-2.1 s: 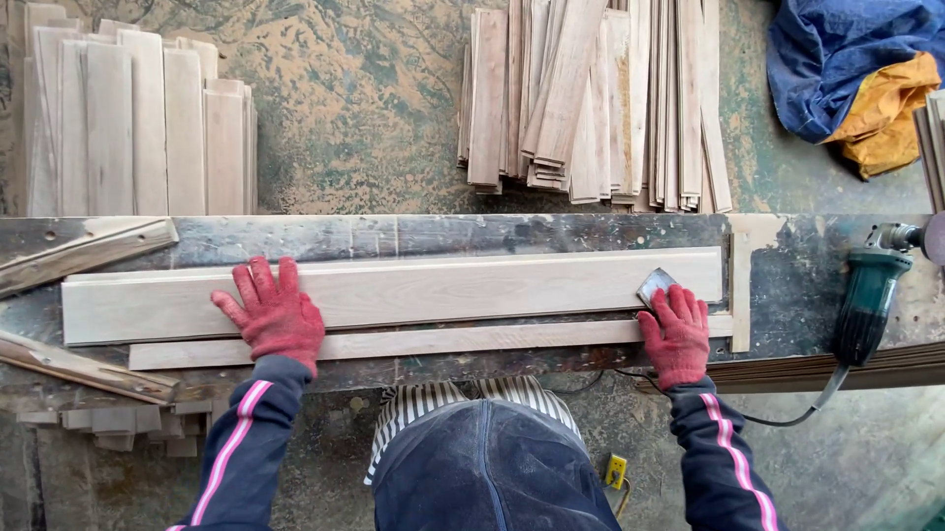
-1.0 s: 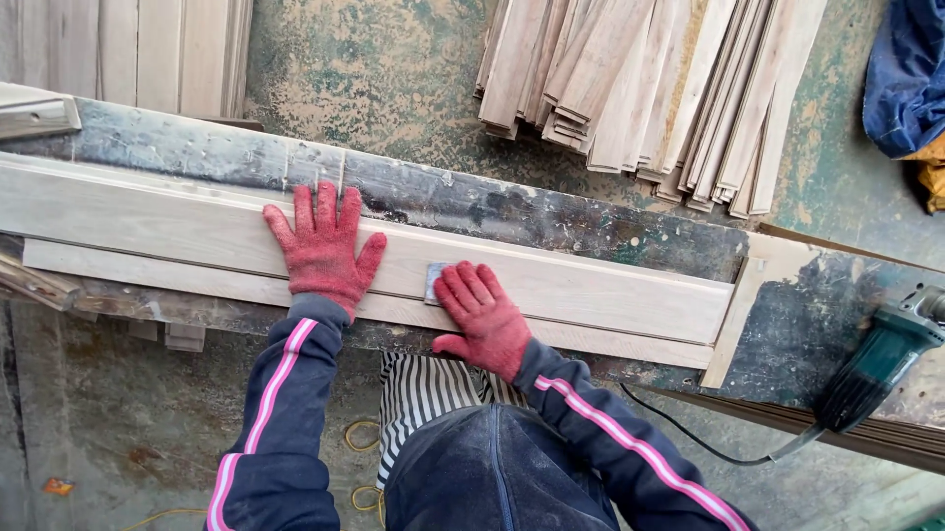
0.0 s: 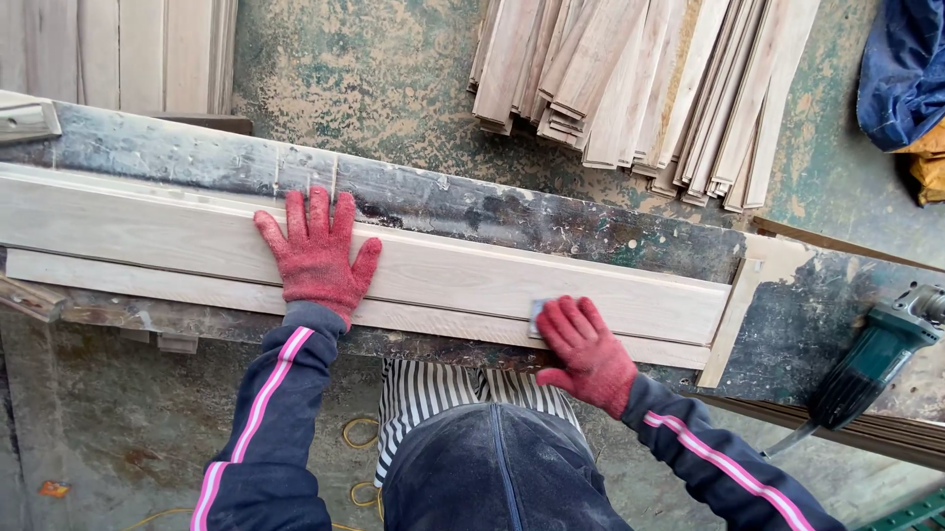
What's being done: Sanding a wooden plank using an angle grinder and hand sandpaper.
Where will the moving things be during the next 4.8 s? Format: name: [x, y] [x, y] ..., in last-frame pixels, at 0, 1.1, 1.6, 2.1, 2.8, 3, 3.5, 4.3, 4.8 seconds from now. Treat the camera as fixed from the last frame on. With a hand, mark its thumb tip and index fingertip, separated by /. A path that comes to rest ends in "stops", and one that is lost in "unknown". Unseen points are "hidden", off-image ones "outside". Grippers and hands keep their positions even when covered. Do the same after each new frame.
wide pale wooden plank: [340, 264] [340, 258] [351, 257] [369, 260] [359, 264] [368, 266] [375, 273] [369, 273] [367, 272]
small grey sandpaper piece: [545, 317] [577, 282] [449, 269] [538, 278] [681, 307] [700, 344] [702, 326] [639, 320] [601, 314]
left hand: [378, 241]/[347, 195] [376, 241]/[347, 194] [375, 239]/[344, 191] [374, 240]/[344, 192] [365, 246]/[333, 194] [391, 245]/[375, 199] [478, 289]/[457, 242] stops
right hand: [531, 384]/[537, 317] [557, 333]/[574, 278] [437, 327]/[443, 267] [494, 322]/[540, 279] [642, 323]/[683, 299] [657, 362]/[697, 339] [653, 337]/[700, 318] [601, 363]/[627, 327] [568, 366]/[591, 321]

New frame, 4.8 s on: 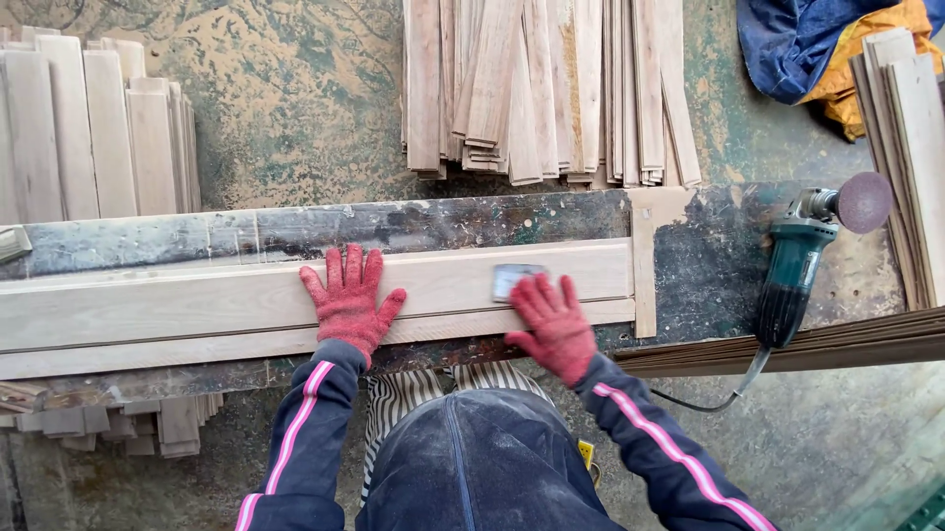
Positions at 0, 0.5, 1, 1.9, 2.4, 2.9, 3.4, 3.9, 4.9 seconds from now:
wide pale wooden plank: [295, 296] [293, 298] [294, 297] [295, 297] [297, 300] [298, 298] [289, 295] [289, 294] [224, 301]
small grey sandpaper piece: [517, 283] [487, 282] [498, 289] [478, 298] [456, 297] [595, 269] [602, 259] [515, 290] [410, 312]
left hand: [404, 296]/[374, 255] [402, 296]/[374, 255] [403, 296]/[373, 256] [402, 296]/[372, 256] [404, 296]/[375, 256] [402, 297]/[373, 257] [406, 297]/[377, 257] [194, 329]/[139, 334] [187, 331]/[139, 324]
right hand: [501, 339]/[510, 292] [472, 336]/[481, 289] [483, 342]/[491, 299] [467, 348]/[473, 307] [428, 352]/[446, 311] [546, 308]/[583, 273] [561, 296]/[594, 263] [521, 344]/[512, 298] [431, 366]/[407, 325]

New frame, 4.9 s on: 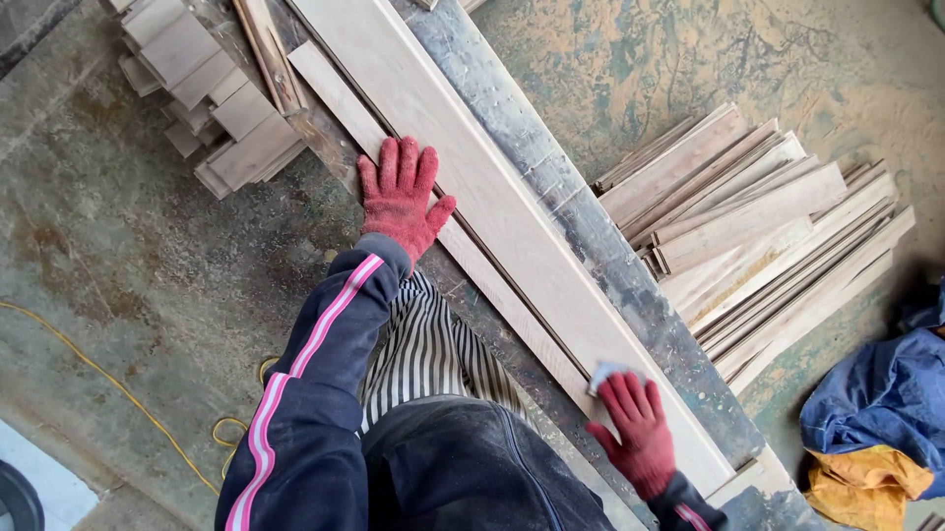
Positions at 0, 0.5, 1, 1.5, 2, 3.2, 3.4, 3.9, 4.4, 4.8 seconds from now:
wide pale wooden plank: [499, 214] [475, 194] [480, 200] [474, 197] [485, 208] [499, 215] [519, 245] [541, 265] [517, 255] [524, 257]
small grey sandpaper piece: [611, 381] [484, 227] [594, 355] [463, 210] [622, 393] [571, 291] [488, 189] [657, 415] [661, 371] [651, 389]
left hand: [452, 201]/[427, 153] [438, 197]/[425, 156] [432, 198]/[427, 152] [430, 199]/[423, 154] [433, 196]/[427, 152] [434, 200]/[425, 158] [439, 200]/[427, 155] [444, 250]/[458, 173] [441, 234]/[447, 163] [455, 262]/[468, 167]
right hand: [582, 428]/[599, 385] [455, 288]/[473, 234] [567, 406]/[580, 358] [432, 267]/[452, 217] [588, 431]/[608, 394] [512, 317]/[544, 291] [433, 218]/[465, 190] [625, 386]/[644, 392] [629, 366]/[648, 361] [607, 370]/[632, 380]

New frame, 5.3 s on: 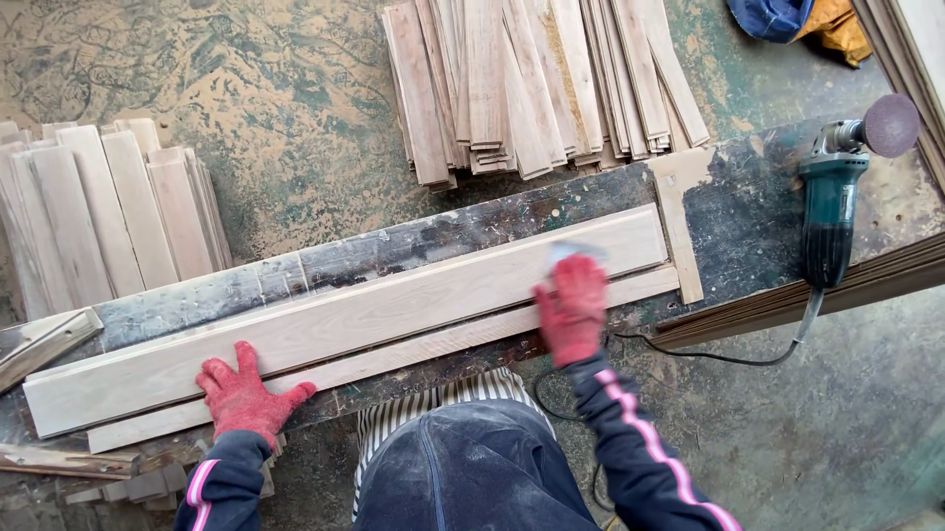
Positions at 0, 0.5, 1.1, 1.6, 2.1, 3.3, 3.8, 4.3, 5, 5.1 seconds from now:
wide pale wooden plank: [359, 317] [353, 316] [350, 318] [349, 319] [365, 315] [362, 314] [345, 318] [290, 340] [240, 348] [238, 346]
small grey sandpaper piece: [573, 261] [602, 260] [521, 289] [539, 288] [495, 281] [622, 233] [377, 303] [161, 360] [118, 368] [37, 388]
left hand: [313, 389]/[238, 345] [314, 388]/[238, 343] [312, 388]/[236, 344] [312, 387]/[236, 342] [318, 383]/[243, 343] [317, 385]/[239, 346] [227, 393]/[186, 370] [80, 430]/[61, 417] [86, 424]/[71, 395] [77, 420]/[66, 398]
right hand: [535, 282]/[553, 269] [564, 287]/[584, 259] [491, 337]/[508, 290] [504, 334]/[526, 289] [469, 337]/[477, 297] [579, 260]/[600, 236] [372, 343]/[368, 299] [144, 396]/[148, 355] [103, 407]/[101, 366] [24, 435]/[25, 393]

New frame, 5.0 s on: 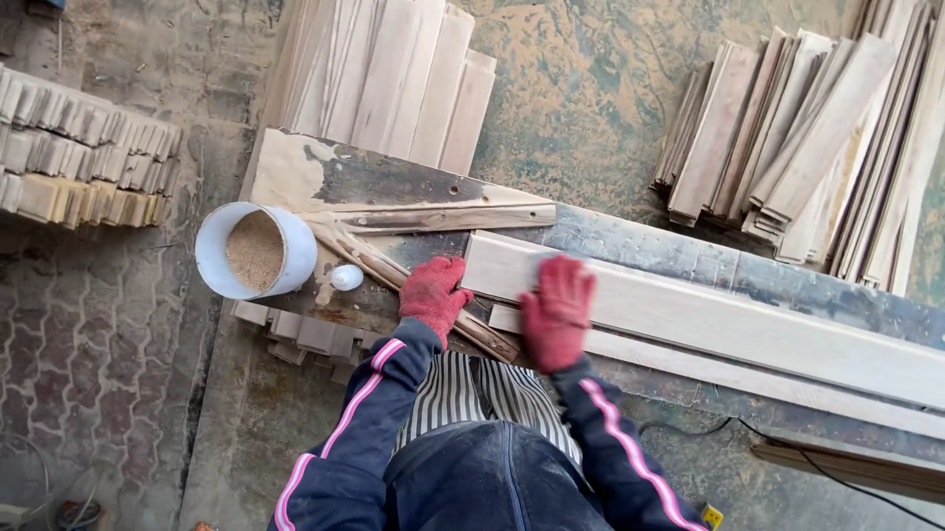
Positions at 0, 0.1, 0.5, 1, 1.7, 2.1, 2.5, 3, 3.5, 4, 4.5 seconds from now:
wide pale wooden plank: [716, 322] [720, 320] [729, 322] [702, 306] [682, 308] [680, 307] [682, 308] [688, 304] [715, 307] [723, 317] [728, 318]
small grey sandpaper piece: [561, 271] [489, 251] [643, 296] [577, 280] [539, 293] [465, 268] [565, 290] [677, 315] [777, 338] [475, 253] [483, 238]
left hand: [471, 296]/[461, 262] [470, 289]/[461, 263] [473, 290]/[464, 257] [469, 287]/[458, 274] [467, 283]/[454, 281] [461, 281]/[455, 283] [460, 283]/[460, 281] [460, 284]/[454, 277] [450, 288]/[454, 286] [462, 289]/[456, 284] [455, 281]/[452, 284]
right hand: [522, 295]/[542, 261] [459, 286]/[471, 249] [632, 328]/[633, 293] [579, 314]/[571, 278] [541, 330]/[531, 287] [461, 326]/[457, 274] [506, 341]/[501, 294] [483, 342]/[476, 286] [762, 350]/[784, 328] [447, 292]/[464, 249] [449, 266]/[474, 227]

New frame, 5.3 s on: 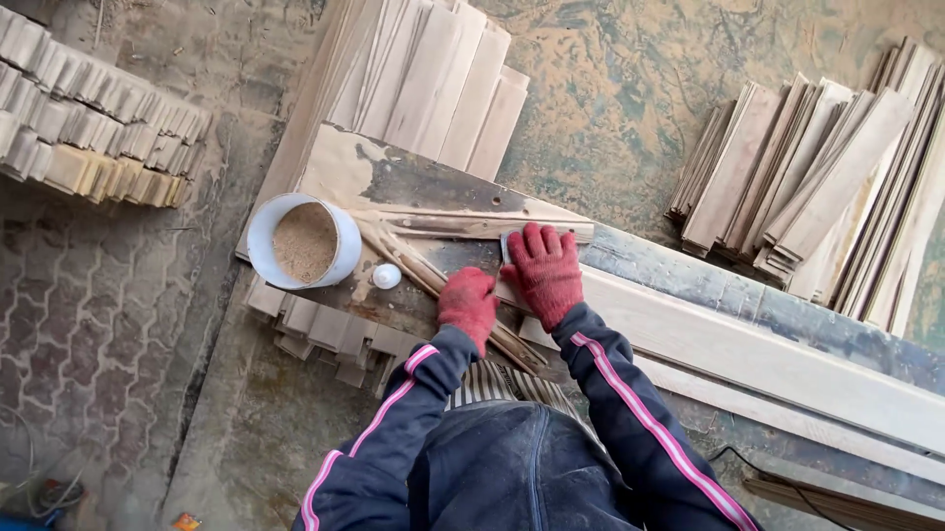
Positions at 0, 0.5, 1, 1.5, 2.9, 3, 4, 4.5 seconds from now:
wide pale wooden plank: [738, 351] [737, 351] [764, 374] [785, 393] [819, 412] [818, 402] [841, 412] [860, 425]
small grey sandpaper piece: [520, 245] [532, 261] [577, 255] [607, 238] [616, 279] [605, 279] [612, 274] [664, 303]
left hand: [496, 297]/[490, 295] [493, 240]/[496, 271] [517, 213]/[605, 219] [545, 186]/[635, 190] [561, 159]/[648, 181] [545, 180]/[646, 184] [536, 195]/[621, 195] [518, 223]/[586, 228]
right hand: [502, 266]/[514, 235] [539, 278]/[534, 256] [575, 281]/[539, 265] [613, 276]/[567, 265] [600, 307]/[583, 324] [592, 310]/[577, 318] [543, 338]/[575, 283] [574, 347]/[629, 299]

